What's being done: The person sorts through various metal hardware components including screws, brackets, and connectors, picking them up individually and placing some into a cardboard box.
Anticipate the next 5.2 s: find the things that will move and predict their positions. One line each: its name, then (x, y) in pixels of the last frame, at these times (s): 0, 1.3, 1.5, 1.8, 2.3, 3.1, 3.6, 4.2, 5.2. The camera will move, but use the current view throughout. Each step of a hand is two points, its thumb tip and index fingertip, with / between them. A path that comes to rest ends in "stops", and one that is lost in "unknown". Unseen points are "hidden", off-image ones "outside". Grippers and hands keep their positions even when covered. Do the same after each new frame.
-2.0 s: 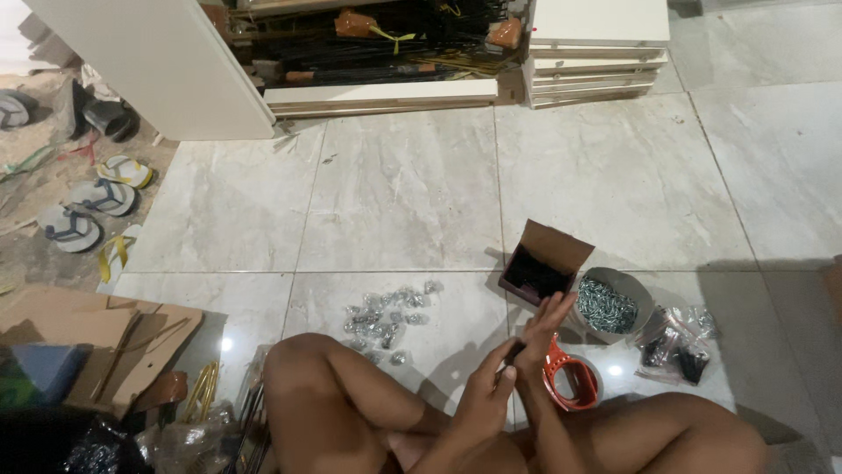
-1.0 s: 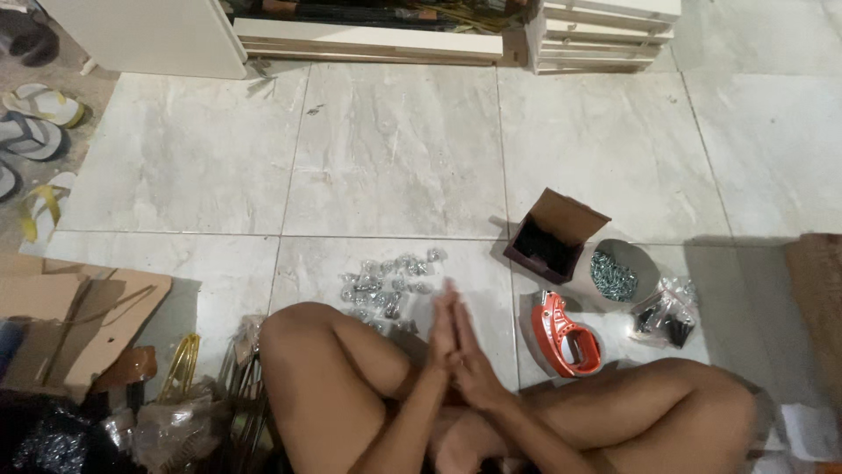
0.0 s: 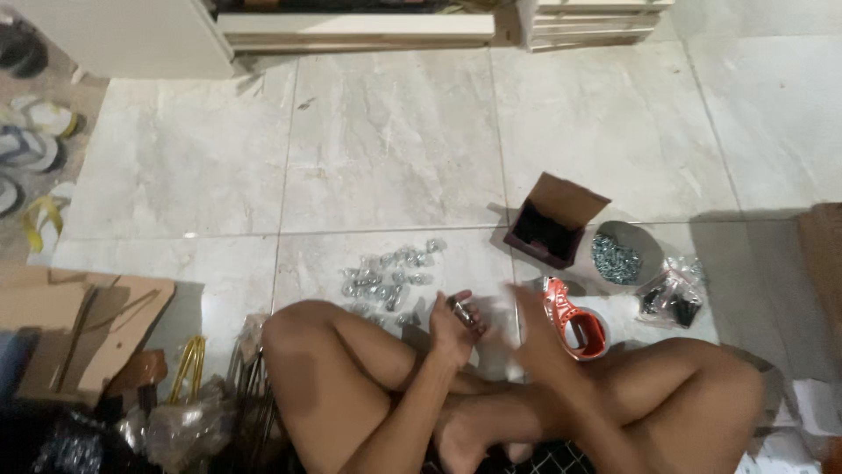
orange tape dispenser: (574, 323) (528, 304) (533, 306) (535, 311) (528, 322) (544, 302) (552, 305) stops
bundle of black screws: (463, 313) (463, 311) (468, 312) (452, 288) (442, 297) (420, 266) (483, 300) (475, 306) (391, 214)
left hand: (438, 293)/(467, 293) (481, 306)/(474, 295) (477, 296)/(484, 309) (452, 285)/(464, 291) (440, 282)/(449, 276) (424, 272)/(434, 275) (477, 300)/(477, 289) (456, 313)/(450, 287) (469, 303)/(471, 298)
right hand: (494, 335)/(516, 283) (547, 315)/(523, 275) (559, 315)/(529, 275) (558, 328)/(528, 280) (543, 348)/(519, 294) (533, 341)/(528, 297) (495, 304)/(489, 259) (470, 323)/(469, 275) (526, 230)/(529, 216)

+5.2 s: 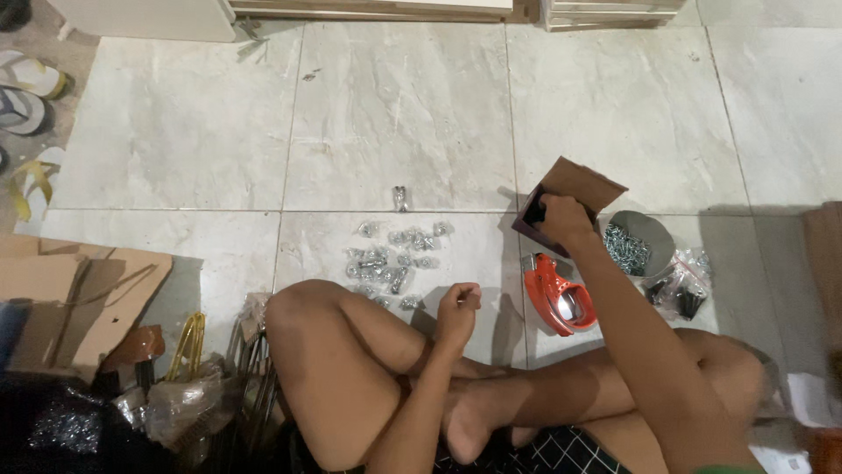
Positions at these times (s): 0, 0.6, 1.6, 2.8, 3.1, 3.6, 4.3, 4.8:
bundle of black screws: hidden hidden (457, 308) (471, 305) (467, 310) (479, 308) (491, 306) (492, 307)
left hand: (477, 293)/(479, 289) (482, 295)/(482, 290) (435, 286)/(453, 287) (446, 283)/(474, 282) (445, 288)/(457, 282) (463, 280)/(472, 272) (477, 289)/(485, 265) (452, 274)/(487, 264)
right hand: (538, 222)/(541, 207) (555, 218)/(558, 207) (492, 298)/(498, 293) (482, 315)/(481, 310) (485, 321)/(488, 309) (491, 309)/(499, 301) (503, 299)/(503, 304) (488, 301)/(491, 310)

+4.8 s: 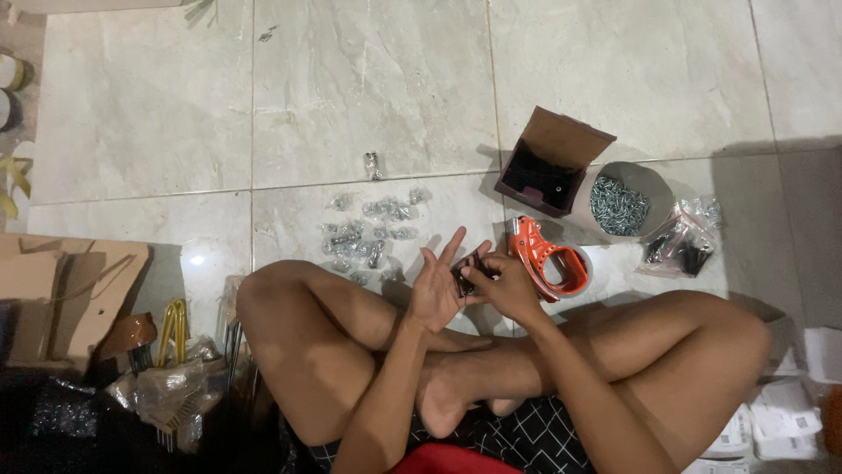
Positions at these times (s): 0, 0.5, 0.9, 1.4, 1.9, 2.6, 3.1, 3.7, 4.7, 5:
orange tape dispenser: (550, 261) (550, 261) (550, 261) (550, 261) (550, 261) (537, 258) (534, 274) (529, 292) (558, 276) (567, 274)
bundle of black screws: (470, 274) (470, 273) (466, 273) (458, 274) (466, 269) (454, 277) (459, 270) (467, 261) stops
left hand: (421, 244)/(463, 228) (406, 243)/(458, 224) (428, 241)/(462, 232) (434, 241)/(467, 244) (426, 240)/(465, 230) (461, 278)/(460, 270) (472, 265)/(475, 254) (473, 262)/(479, 236) (495, 279)/(497, 271) (459, 191)/(470, 168)
right hand: (467, 268)/(472, 276) (464, 274)/(467, 275) (458, 274)/(464, 284) (483, 267)/(485, 263) (477, 270)/(481, 260) (532, 273)/(546, 233) (540, 301)/(543, 252) (533, 322)/(528, 262) (516, 290)/(539, 287) (499, 261)/(500, 240)

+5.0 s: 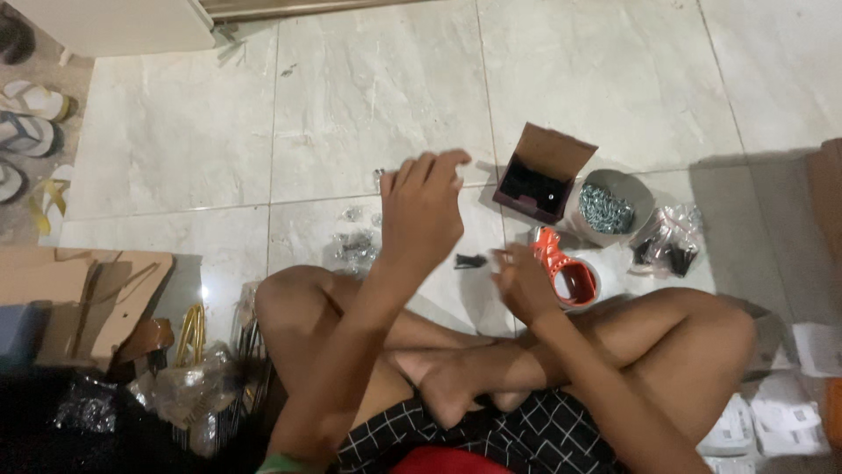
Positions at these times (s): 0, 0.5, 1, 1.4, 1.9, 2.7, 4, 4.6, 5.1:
bundle of black screws: (470, 262) (504, 264) (539, 265) (510, 283) (483, 285) (475, 289) (488, 270) (484, 277) (480, 283)
left hand: (458, 182)/(466, 162) (461, 151)/(463, 131) (475, 311)/(485, 302) (455, 333)/(467, 328) (460, 335)/(470, 333) (439, 334)/(448, 334) (419, 329)/(428, 333) (445, 335)/(454, 328) (416, 244)/(413, 227)
right hand: (497, 266)/(497, 247) (474, 278)/(471, 268) (536, 280)/(526, 261) (524, 291)/(508, 276) (486, 298)/(481, 286) (487, 279)/(488, 282) (488, 279)/(475, 270) (444, 328)/(441, 335) (471, 279)/(478, 252)

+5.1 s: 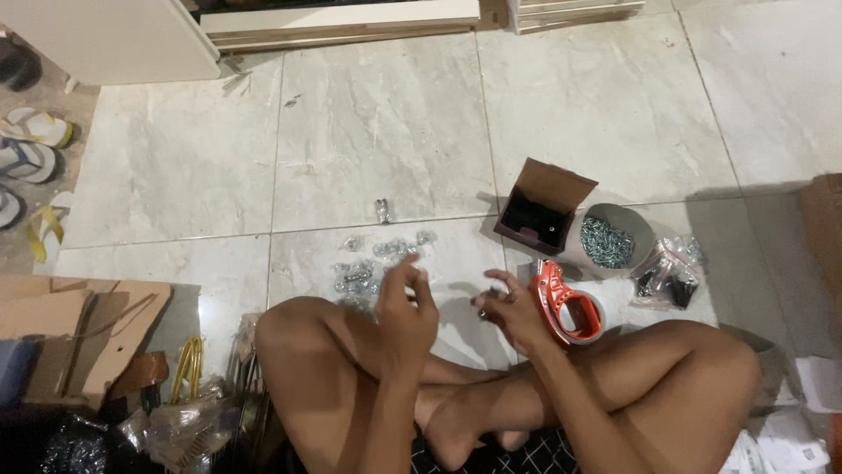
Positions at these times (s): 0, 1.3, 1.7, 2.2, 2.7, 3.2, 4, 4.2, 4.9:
orange tape dispenser: (566, 305) (563, 300) (498, 309) (502, 332) (520, 322) (506, 329) (447, 311) (519, 310) (547, 302)
bundle of black screws: (483, 312) (450, 313) (447, 311) (430, 314) (442, 320) (416, 292) (467, 285) (483, 283) (493, 309)
left hand: (420, 277)/(417, 259) (457, 292)/(461, 292) (423, 280)/(452, 276) (436, 299)/(440, 292) (455, 322)/(459, 324) (425, 291)/(421, 274) (490, 308)/(497, 308) (481, 288)/(491, 289) (474, 320)/(471, 316)
right hand: (474, 308)/(480, 280) (535, 327)/(566, 285) (514, 317)/(499, 282) (514, 364)/(493, 315) (529, 341)/(506, 296) (521, 350)/(496, 308) (480, 330)/(482, 326) (500, 326)/(497, 304) (472, 291)/(479, 258)

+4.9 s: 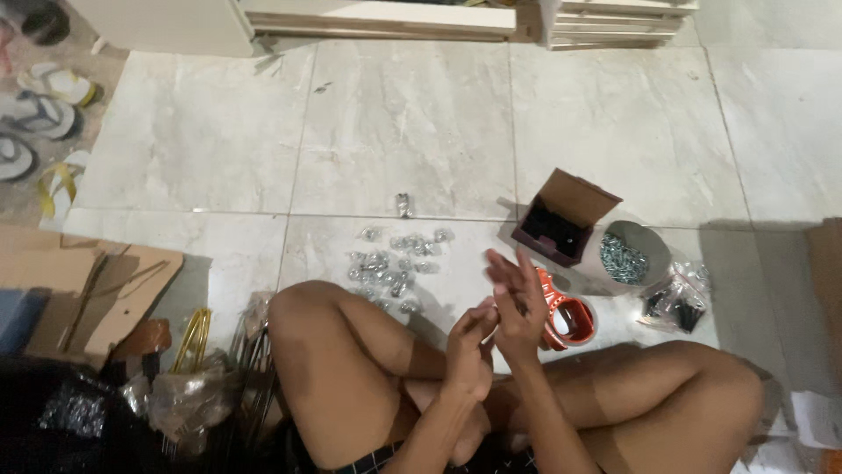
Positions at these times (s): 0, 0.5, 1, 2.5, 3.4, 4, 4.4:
bundle of black screws: (507, 309) (445, 250) (389, 197) stops
handful of black screws: hidden hidden hidden (581, 225) (453, 314) (460, 310) (453, 306)
left hand: (492, 316)/(489, 312) (386, 261)/(377, 234) (487, 302)/(485, 292) (473, 290)/(480, 287) (439, 292)/(451, 291) (450, 285)/(462, 294) (446, 280)/(452, 288)
right hand: (500, 285)/(510, 253) (431, 315)/(427, 275) (557, 240)/(560, 224) (572, 228)/(578, 223) (472, 320)/(474, 316) (561, 241)/(571, 236) (462, 436)/(452, 437)

